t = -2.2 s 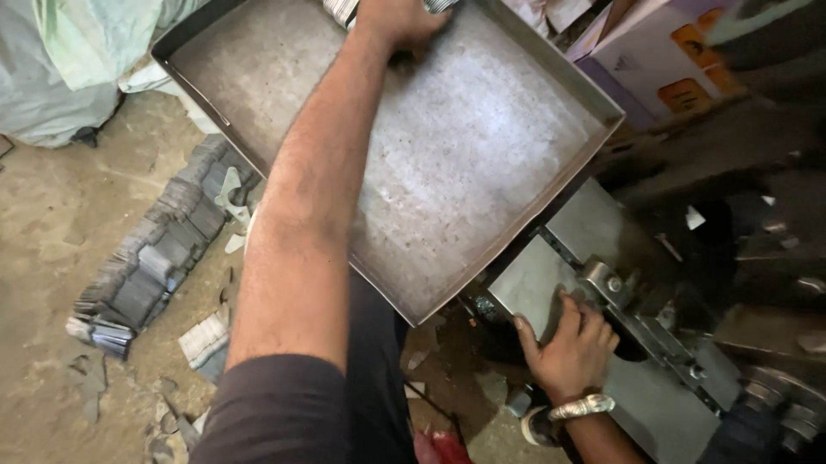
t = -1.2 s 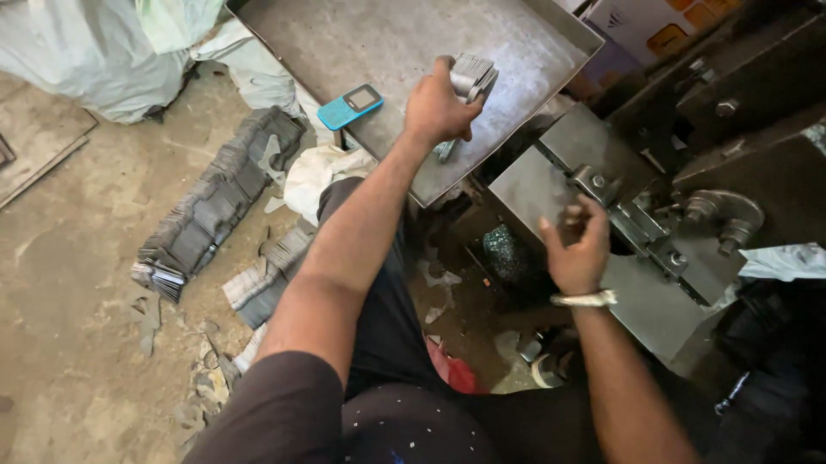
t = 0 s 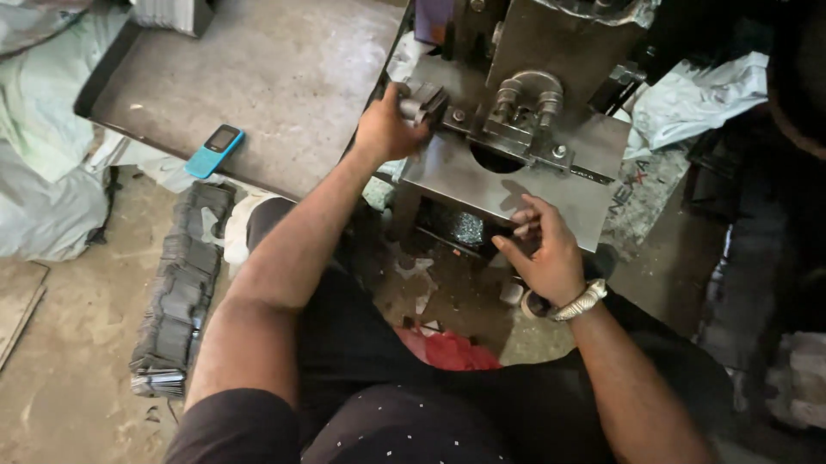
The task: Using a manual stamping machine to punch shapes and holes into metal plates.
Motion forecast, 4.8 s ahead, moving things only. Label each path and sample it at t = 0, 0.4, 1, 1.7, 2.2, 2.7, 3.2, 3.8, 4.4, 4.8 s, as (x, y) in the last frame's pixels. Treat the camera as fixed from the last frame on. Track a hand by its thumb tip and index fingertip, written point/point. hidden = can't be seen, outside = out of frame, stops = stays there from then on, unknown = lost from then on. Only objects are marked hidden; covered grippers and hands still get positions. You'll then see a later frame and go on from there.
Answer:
left hand: (426, 127)/(404, 94) (426, 130)/(403, 94) (420, 159)/(427, 117) (416, 173)/(396, 122) (401, 153)/(406, 125) (429, 141)/(410, 126) (403, 145)/(409, 137) (402, 150)/(405, 130) (486, 228)/(495, 202) (486, 226)/(493, 201)
right hand: (497, 241)/(526, 195) (501, 241)/(534, 193) (497, 243)/(530, 197) (488, 240)/(511, 201) (474, 245)/(491, 209) (495, 233)/(510, 203) (481, 234)/(496, 215) (533, 210)/(548, 192) (544, 202)/(557, 188) (539, 205)/(553, 190)

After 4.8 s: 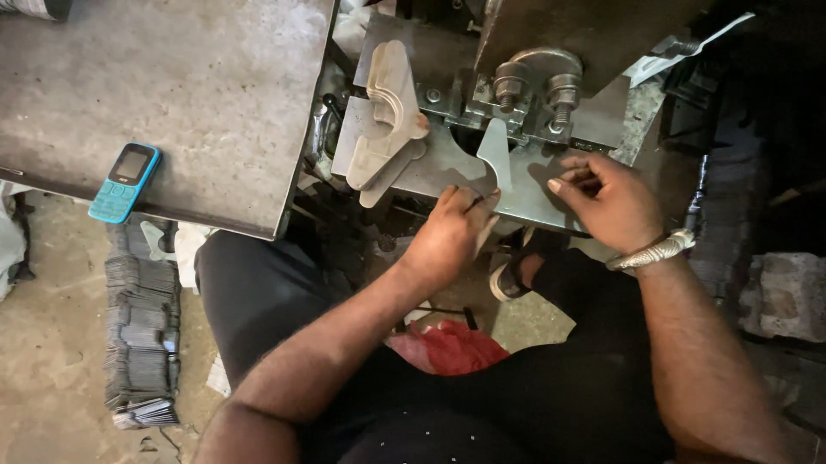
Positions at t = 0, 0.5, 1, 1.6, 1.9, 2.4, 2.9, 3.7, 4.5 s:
notched metal plate: (496, 170) (503, 165) (499, 166) (493, 202) (501, 171) (495, 170) (608, 177) (599, 140) (599, 140)
notched metal plate: hidden hidden hidden hidden hidden (446, 145) (507, 164) (503, 168) (499, 168)
left hand: (492, 224)/(497, 194) (500, 209)/(501, 182) (499, 211)/(497, 188) (420, 181)/(407, 141) (388, 163)/(383, 132) (430, 196)/(434, 158) (498, 211)/(501, 181) (492, 213)/(496, 181) (385, 162)/(382, 133)
right hand: (551, 189)/(564, 168) (534, 174)/(537, 159) (523, 206)/(505, 177) (503, 199)/(497, 203) (507, 152)/(496, 161) (505, 151)/(495, 162) (622, 166)/(619, 168) (533, 193)/(521, 157) (504, 150)/(494, 164)

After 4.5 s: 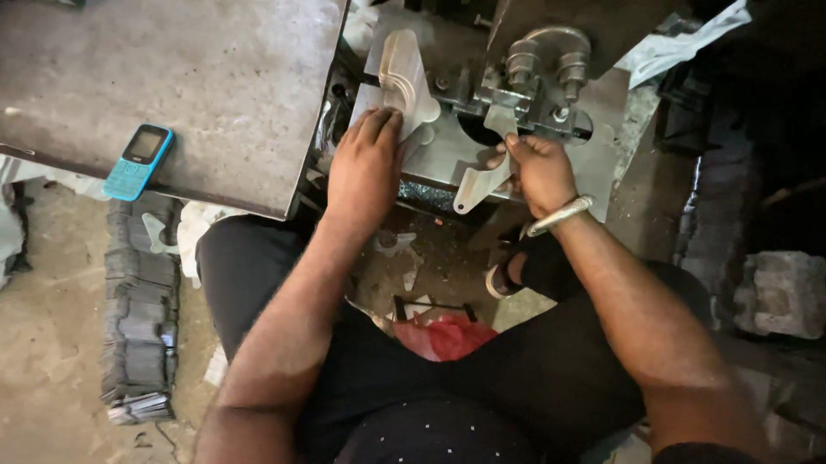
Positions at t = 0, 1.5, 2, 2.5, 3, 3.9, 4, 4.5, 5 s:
notched metal plate: (505, 155) (595, 134) (595, 134) (595, 134) (595, 134) hidden hidden hidden hidden
notched metal plate: hidden (550, 144) (524, 170) (504, 170) (500, 156) (603, 136) stops
notched metal plate: hidden hidden hidden hidden (439, 109) (510, 146) (510, 144) (508, 143) (502, 178)
left hand: (398, 144)/(396, 116) (498, 194)/(501, 161) (497, 198)/(495, 171) (405, 137)/(393, 106) (423, 151)/(428, 122) (500, 191)/(505, 161) (499, 193)/(503, 162) (499, 199)/(505, 168) (429, 150)/(413, 117)
right hand: (509, 138)/(499, 152) (621, 129)/(637, 101) (505, 198)/(497, 156) (511, 150)/(501, 160) (509, 139)/(498, 149) (605, 120)/(606, 120) (602, 119)/(612, 117) (513, 190)/(509, 156) (507, 171)/(499, 181)

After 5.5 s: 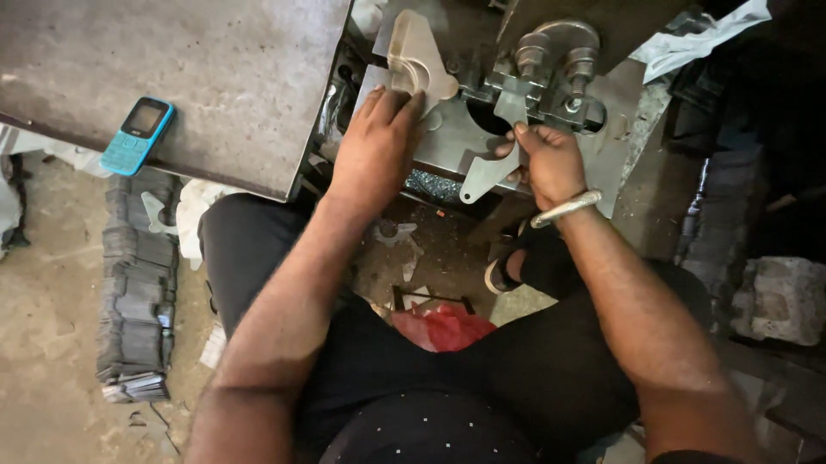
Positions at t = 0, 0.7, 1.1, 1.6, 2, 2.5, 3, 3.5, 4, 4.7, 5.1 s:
notched metal plate: (508, 147) (588, 166) (606, 123) (616, 116) (616, 116) (616, 116) (616, 116) hidden hidden hidden hidden
notched metal plate: (432, 72) (563, 152) (565, 134) (551, 145) (499, 215) (508, 134) (527, 147) (622, 133) (621, 115) stops
notched metal plate: hidden hidden hidden hidden hidden hidden (494, 135) (539, 140) (538, 135) (504, 183) (508, 140)
left hand: (415, 125)/(418, 93) (502, 182)/(518, 151) (501, 182)/(513, 146) (505, 183)/(517, 150) (484, 175)/(481, 136) (410, 119)/(406, 88) (483, 179)/(498, 147) (508, 181)/(516, 150) (512, 182)/(521, 147) (445, 125)/(435, 86) (409, 123)/(405, 93)
right hand: (519, 126)/(510, 138) (595, 159)/(587, 159) (615, 107)/(628, 104) (552, 159)/(553, 129) (514, 188)/(511, 175) (523, 118)/(511, 130) (523, 127)/(514, 133) (629, 125)/(629, 128) (605, 127)/(611, 105) (517, 160)/(513, 164) (521, 119)/(510, 130)

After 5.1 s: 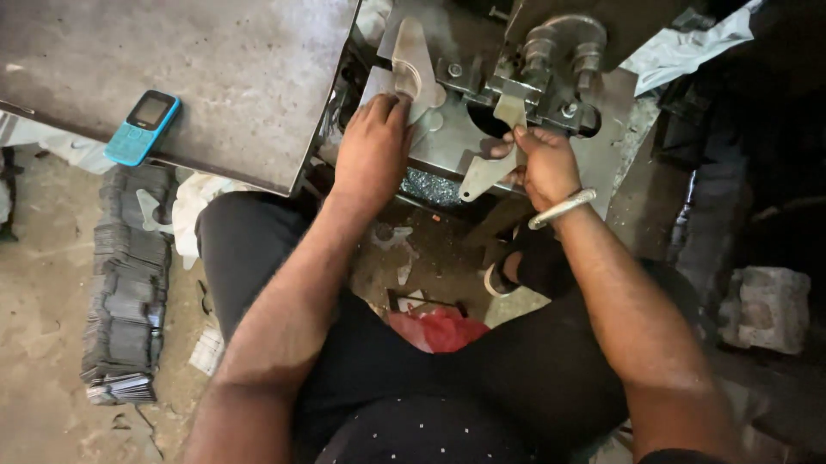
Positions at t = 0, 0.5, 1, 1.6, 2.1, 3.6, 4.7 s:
notched metal plate: (508, 147) (513, 148) (614, 140) (616, 121) (616, 121) hidden hidden
notched metal plate: hidden (465, 130) (518, 141) (519, 138) (509, 167) (604, 142) (610, 126)
notched metal plate: hidden hidden hidden hidden hidden (522, 142) (507, 174)
left hand: (410, 130)/(407, 101) (475, 182)/(490, 148) (502, 184)/(509, 151) (503, 186)/(511, 151) (496, 188)/(492, 147) (502, 186)/(510, 154) (501, 190)/(501, 154)
right hand: (519, 128)/(508, 139) (520, 135)/(509, 137) (621, 133)/(620, 132) (581, 138)/(591, 124) (513, 191)/(504, 168) (618, 139)/(615, 142) (516, 186)/(509, 165)

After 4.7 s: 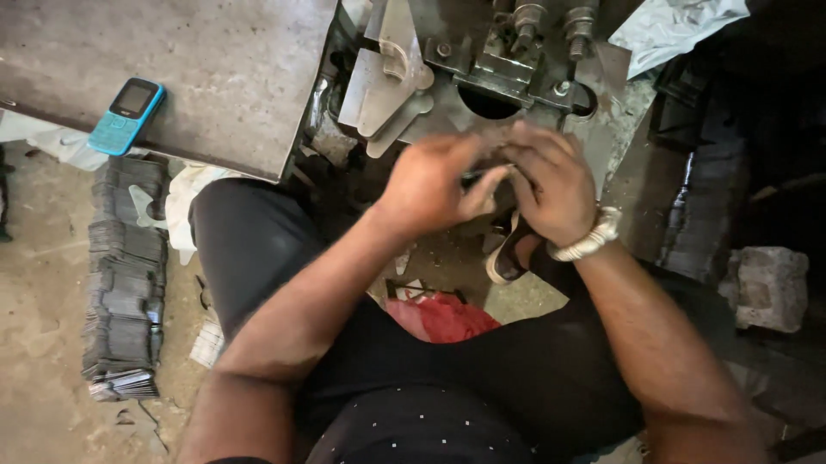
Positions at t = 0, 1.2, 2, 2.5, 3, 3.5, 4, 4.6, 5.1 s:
notched metal plate: (498, 147) (513, 136) (613, 93) (613, 93) (613, 93) (613, 93) (613, 93) hidden hidden
notched metal plate: hidden (485, 122) (515, 109) (505, 100) (500, 128) (501, 129) (565, 138) (610, 104) (610, 104)
notched metal plate: hidden hidden hidden hidden hidden (433, 46) (516, 111) (521, 110) (516, 105)
left hand: (494, 168)/(494, 132) (485, 176)/(499, 141) (499, 168)/(507, 128) (505, 172)/(513, 127) (397, 111)/(387, 78) (426, 105)/(428, 73) (496, 161)/(506, 130) (502, 161)/(512, 124) (500, 169)/(504, 144)
right hand: (510, 165)/(502, 144) (528, 130)/(521, 130) (615, 103)/(633, 88) (507, 170)/(501, 130) (511, 106)/(497, 118) (511, 104)/(500, 118) (581, 138)/(573, 136) (623, 93)/(640, 81) (515, 164)/(508, 123)

